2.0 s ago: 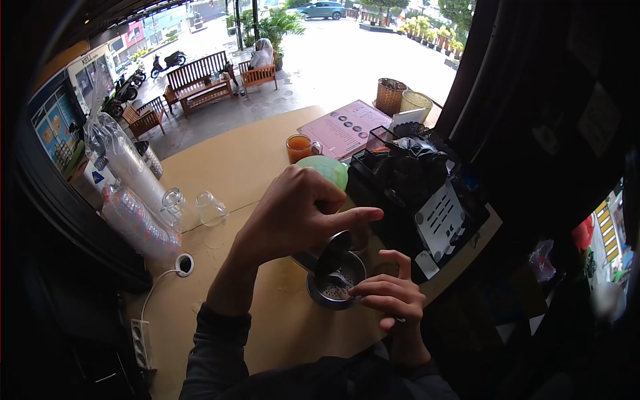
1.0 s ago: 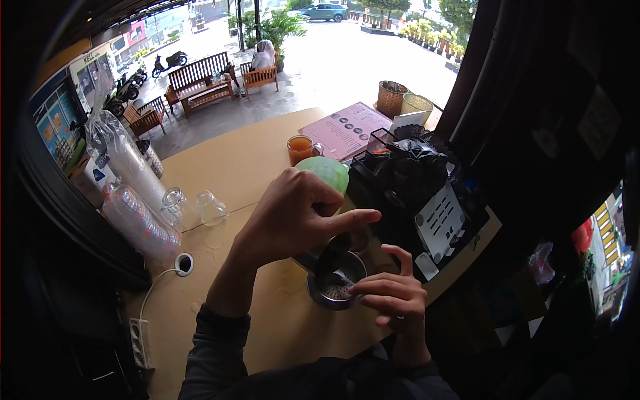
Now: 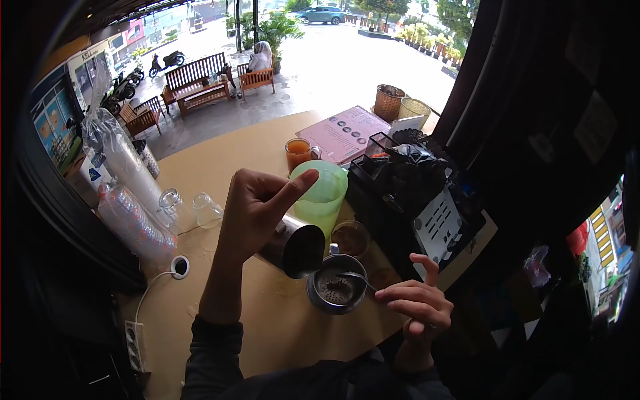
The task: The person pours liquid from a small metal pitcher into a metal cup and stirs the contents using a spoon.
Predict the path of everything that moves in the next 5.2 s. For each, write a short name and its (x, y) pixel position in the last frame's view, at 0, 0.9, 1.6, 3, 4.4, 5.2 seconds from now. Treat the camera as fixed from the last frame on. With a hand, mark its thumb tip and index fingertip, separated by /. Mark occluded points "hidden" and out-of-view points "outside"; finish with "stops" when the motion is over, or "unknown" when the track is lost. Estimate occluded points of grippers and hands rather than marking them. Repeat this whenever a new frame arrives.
small metal pitcher: (293, 246) (335, 251) (343, 257) (329, 246) (329, 251) (331, 253)
metal spoon: (366, 283) (379, 275) (376, 276) (350, 293) (350, 286) (366, 280)
left hand: (309, 176)/(297, 211) (365, 187)/(343, 222) (381, 204)/(330, 231) (334, 175)/(330, 208) (352, 181)/(331, 221) (356, 184)/(333, 224)
right hand: (415, 336)/(389, 304) (448, 254)/(420, 268) (446, 259)/(416, 270) (356, 341)/(365, 311) (376, 308)/(367, 287) (403, 283)/(389, 275)

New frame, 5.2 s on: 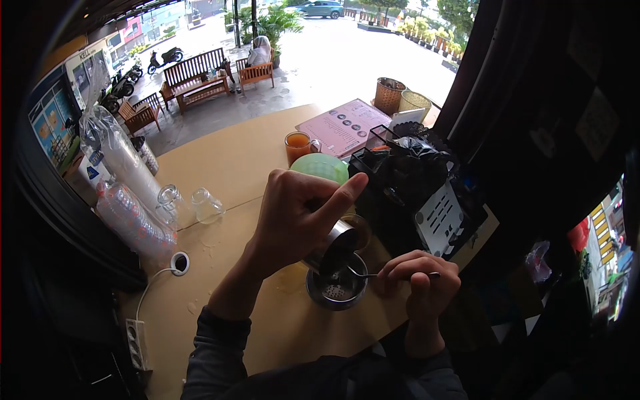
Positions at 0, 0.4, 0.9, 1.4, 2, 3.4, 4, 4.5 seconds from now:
small metal pitcher: (331, 248) (339, 257) (347, 255) (297, 235) (277, 249) (287, 249) stops
metal spoon: (368, 276) (368, 277) (369, 283) (361, 275) (356, 275) (357, 292) (366, 278) (365, 278)
left hand: (357, 177)/(333, 218) (378, 189)/(345, 224) (380, 187)/(353, 219) (275, 151)/(260, 199) (279, 200)/(265, 221) (309, 236)/(350, 243) (318, 234)/(350, 247) (328, 239)/(349, 247)
right hand: (406, 279)/(392, 271) (402, 287)/(390, 274) (371, 313)/(382, 291) (392, 294)/(374, 281) (402, 257)/(371, 272) (428, 298)/(379, 294) (452, 284)/(398, 286) (373, 331)/(377, 302)

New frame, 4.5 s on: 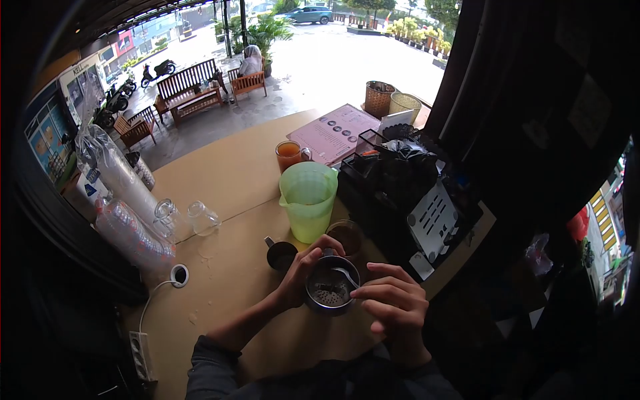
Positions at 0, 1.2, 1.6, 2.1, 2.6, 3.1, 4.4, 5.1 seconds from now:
metal spoon: (353, 283) (345, 299) (351, 286) (342, 300) (355, 295) (344, 289) (376, 283) (372, 232)
right hand: (362, 335)/(366, 306) (391, 338)/(365, 313) (359, 332)/(366, 307) (375, 345)/(361, 320) (400, 334)/(379, 308) (363, 329)/(363, 302) (433, 329)/(406, 306) (380, 233)/(382, 232)

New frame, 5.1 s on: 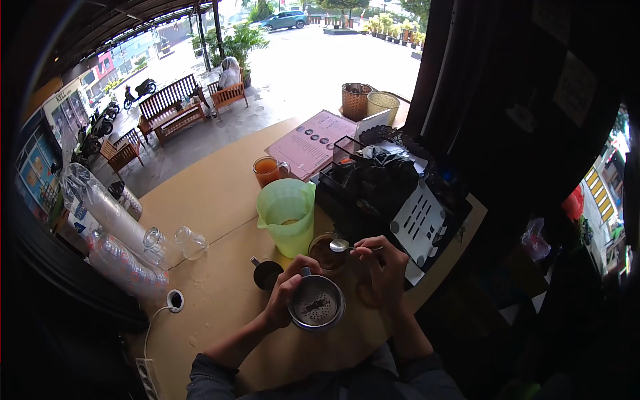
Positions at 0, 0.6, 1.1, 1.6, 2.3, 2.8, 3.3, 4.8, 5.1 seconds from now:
metal spoon: (352, 247) (336, 240) (337, 244) (366, 254) (335, 304) (323, 309) (337, 301) (337, 300) (342, 298)
left hand: (296, 274)/(316, 272) (297, 278)/(316, 273) (296, 278)/(316, 273) (294, 274)/(315, 271) (295, 274)/(315, 272) (295, 275)/(315, 273) (233, 243)/(239, 238) (238, 241)/(241, 206) (257, 247)/(259, 209)
right hand: (360, 247)/(362, 245) (340, 237)/(344, 235) (345, 240)/(347, 239) (418, 245)/(401, 252) (385, 317)/(369, 305) (361, 334)/(351, 313) (398, 320)/(376, 304) (392, 320)/(371, 305) (407, 313)/(379, 298)

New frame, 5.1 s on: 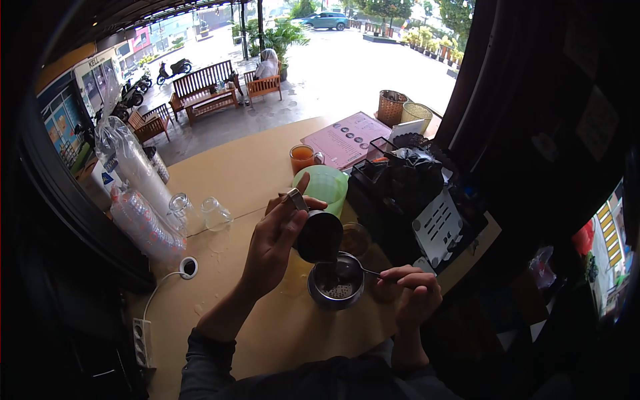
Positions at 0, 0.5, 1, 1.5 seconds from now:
small metal pitcher: (316, 233) (324, 242) (326, 246) (331, 246)
left hand: (302, 211)/(306, 180) (315, 219)/(323, 189) (321, 224)/(328, 196) (324, 222)/(333, 193)
right hand: (426, 291)/(401, 278) (439, 286)/(412, 276) stops

